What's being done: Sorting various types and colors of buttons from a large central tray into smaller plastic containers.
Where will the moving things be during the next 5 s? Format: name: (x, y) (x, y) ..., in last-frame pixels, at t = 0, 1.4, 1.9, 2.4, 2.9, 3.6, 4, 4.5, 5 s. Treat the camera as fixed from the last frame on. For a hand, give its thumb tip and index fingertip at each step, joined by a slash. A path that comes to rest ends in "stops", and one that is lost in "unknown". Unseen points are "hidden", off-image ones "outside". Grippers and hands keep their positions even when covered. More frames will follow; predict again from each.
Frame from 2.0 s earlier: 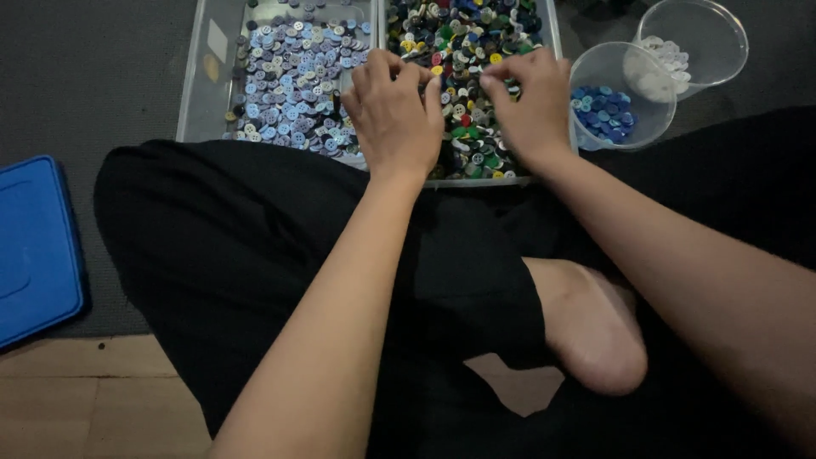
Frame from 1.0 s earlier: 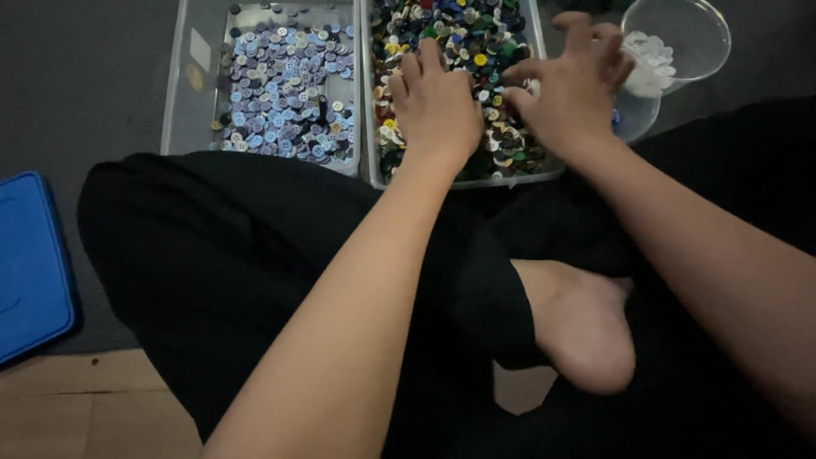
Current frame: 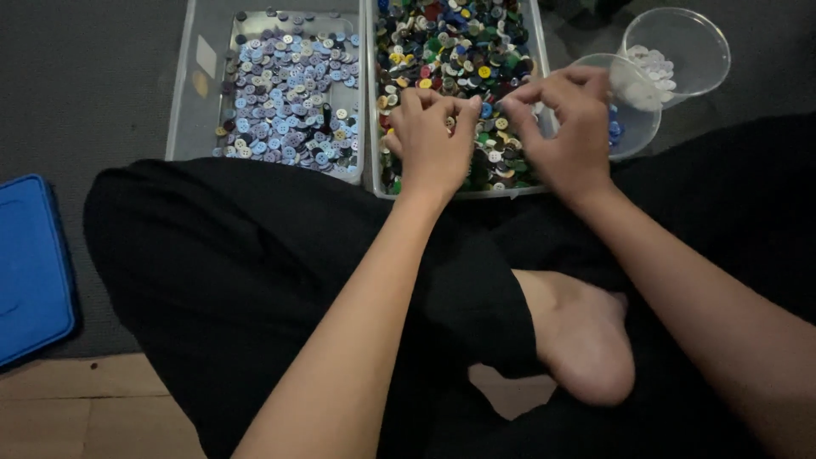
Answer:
left hand: (478, 103)/(471, 118) (409, 129)/(403, 50) (414, 154)/(414, 138) (432, 109)/(425, 115) (447, 119)/(449, 124) (459, 119)/(463, 123) (442, 92)/(438, 87) (457, 53)/(444, 51) (464, 43)/(450, 38)
right hand: (512, 109)/(515, 105) (499, 133)/(493, 114) (454, 137)/(453, 107) (459, 122)/(465, 97) (465, 127)/(467, 135) (469, 121)/(485, 138) (618, 57)/(619, 92) (567, 105)/(570, 108) (519, 71)/(518, 61)

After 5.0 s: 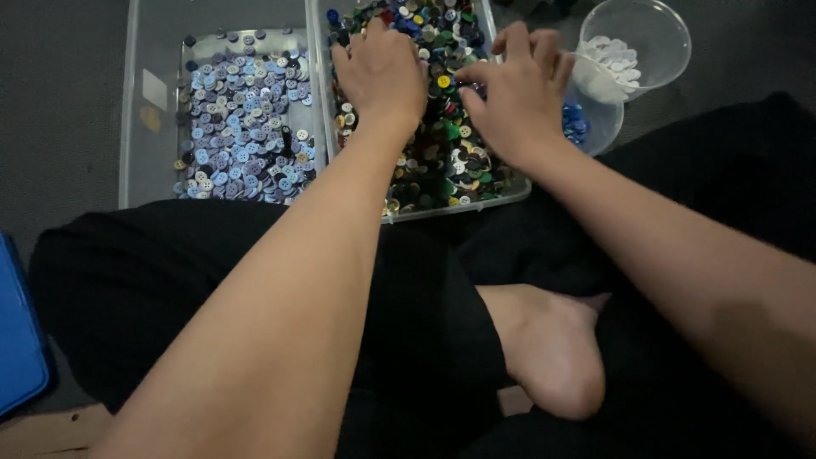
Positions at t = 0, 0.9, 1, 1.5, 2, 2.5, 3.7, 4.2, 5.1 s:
dark navy button: hidden hidden hidden hidden hidden hidden hidden (365, 127) (387, 122)
left hand: (413, 60)/(398, 56) (427, 96)/(424, 94) (429, 111)/(434, 114) (373, 182)/(377, 165) (365, 172)/(371, 166) (383, 148)/(369, 151) (378, 115)/(393, 156) (349, 112)/(400, 137) (392, 145)/(383, 154)
right hand: (469, 87)/(468, 76) (449, 89)/(449, 91) (448, 107)/(443, 105) (537, 117)/(534, 107) (449, 199)/(450, 199) (411, 139)/(397, 120) (441, 120)/(442, 129) (433, 127)/(433, 141) (456, 150)/(456, 157)

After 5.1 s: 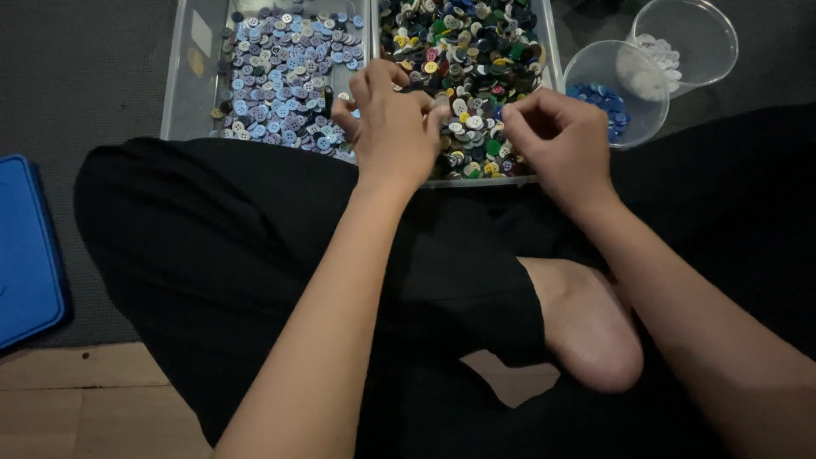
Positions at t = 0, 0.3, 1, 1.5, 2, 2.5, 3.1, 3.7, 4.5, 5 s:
left hand: (438, 108)/(427, 118) (441, 73)/(461, 76) (430, 129)/(430, 116) (430, 120)/(421, 115) (430, 123)/(427, 114) (414, 135)/(414, 126) (457, 93)/(461, 105) (434, 122)/(428, 121) (453, 111)/(442, 109) (450, 123)/(457, 102)
right hand: (507, 115)/(505, 123) (494, 97)/(488, 101) (621, 81)/(639, 57) (447, 125)/(449, 115) (452, 118)/(451, 116) (509, 113)/(517, 112) (471, 105)/(467, 97) (648, 62)/(650, 62) (534, 104)/(531, 87) (610, 82)/(620, 61)

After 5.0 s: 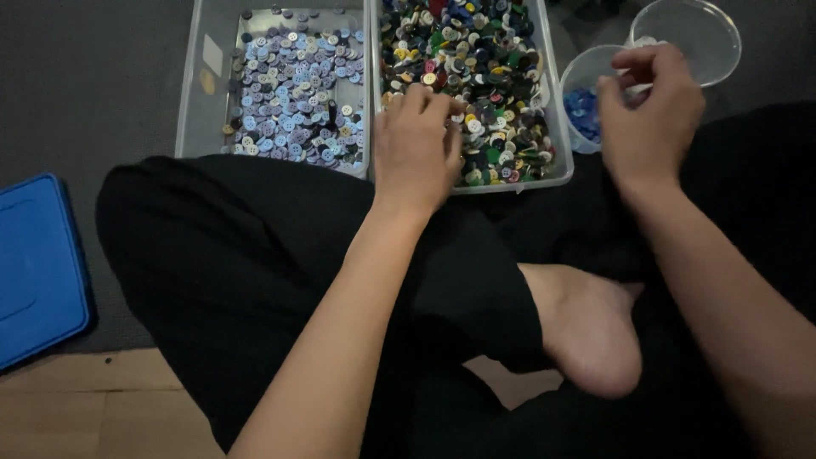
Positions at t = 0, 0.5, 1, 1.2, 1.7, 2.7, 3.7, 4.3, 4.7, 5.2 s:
blue button: hidden hidden hidden hidden hidden hidden hidden (505, 88) (505, 94) (495, 114)
left hand: (451, 130)/(457, 110) (439, 139)/(437, 120) (439, 134)/(437, 118) (441, 130)/(440, 119) (442, 141)/(442, 124) (457, 116)/(465, 85) (477, 108)/(455, 105) (502, 86)/(492, 99) (497, 96)/(496, 117) (485, 106)/(490, 124)
right hand: (611, 85)/(620, 64) (496, 88)/(502, 78) (512, 68)/(503, 83) (514, 75)/(495, 100) (576, 84)/(584, 57) (603, 68)/(613, 65) (530, 81)/(536, 78) (541, 87)/(546, 94) (533, 90)/(521, 75) (502, 106)/(501, 97)

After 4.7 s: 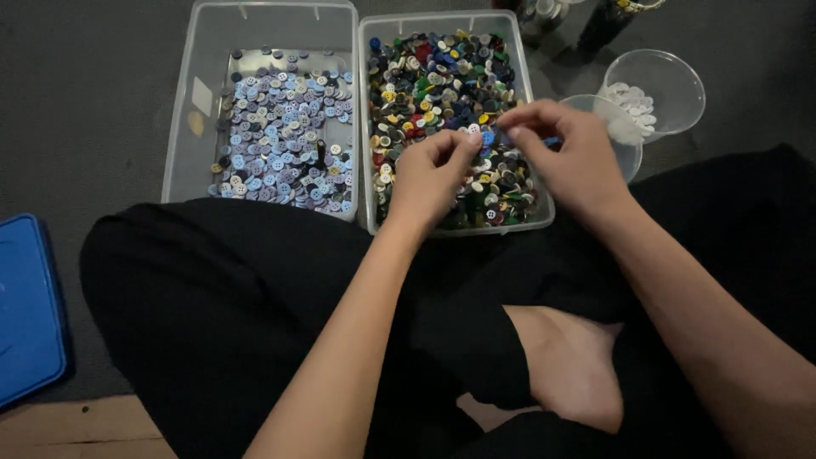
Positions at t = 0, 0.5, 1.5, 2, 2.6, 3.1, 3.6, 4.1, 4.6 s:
blue button: (487, 136) (478, 156) (544, 141) hidden hidden hidden hidden hidden hidden
left hand: (480, 139)/(479, 157) (468, 149)/(473, 165) (432, 133)/(435, 144) (439, 152)/(439, 139) (444, 116)/(447, 118) (437, 132)/(434, 126) (433, 135)/(434, 129) (457, 142)/(456, 144) (433, 158)/(438, 148)
right hand: (513, 134)/(501, 120) (484, 149)/(484, 140) (548, 138)/(553, 138) (609, 126)/(618, 131) (486, 123)/(482, 120) (476, 119)/(481, 119) (465, 117)/(474, 118) (463, 144)/(462, 131) (596, 121)/(598, 146)

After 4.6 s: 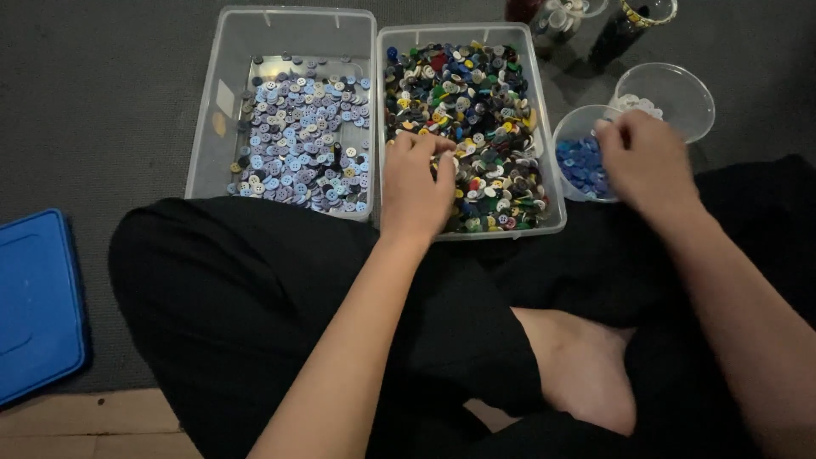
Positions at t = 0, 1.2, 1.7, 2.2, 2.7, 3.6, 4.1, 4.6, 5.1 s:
left hand: (446, 160)/(452, 151) (424, 96)/(439, 126) (436, 178)/(437, 163) (439, 183)/(438, 174) (461, 191)/(455, 180) (466, 166)/(464, 166) (483, 172)/(477, 169) (441, 170)/(430, 167) (434, 185)/(423, 186)
right hand: (607, 126)/(608, 151) (491, 87)/(461, 123) (523, 155)/(514, 162) (490, 231)/(483, 209) (493, 207)/(497, 198) (492, 180)/(499, 180) (493, 183)/(497, 158) (643, 157)/(649, 134) (525, 179)/(520, 153)

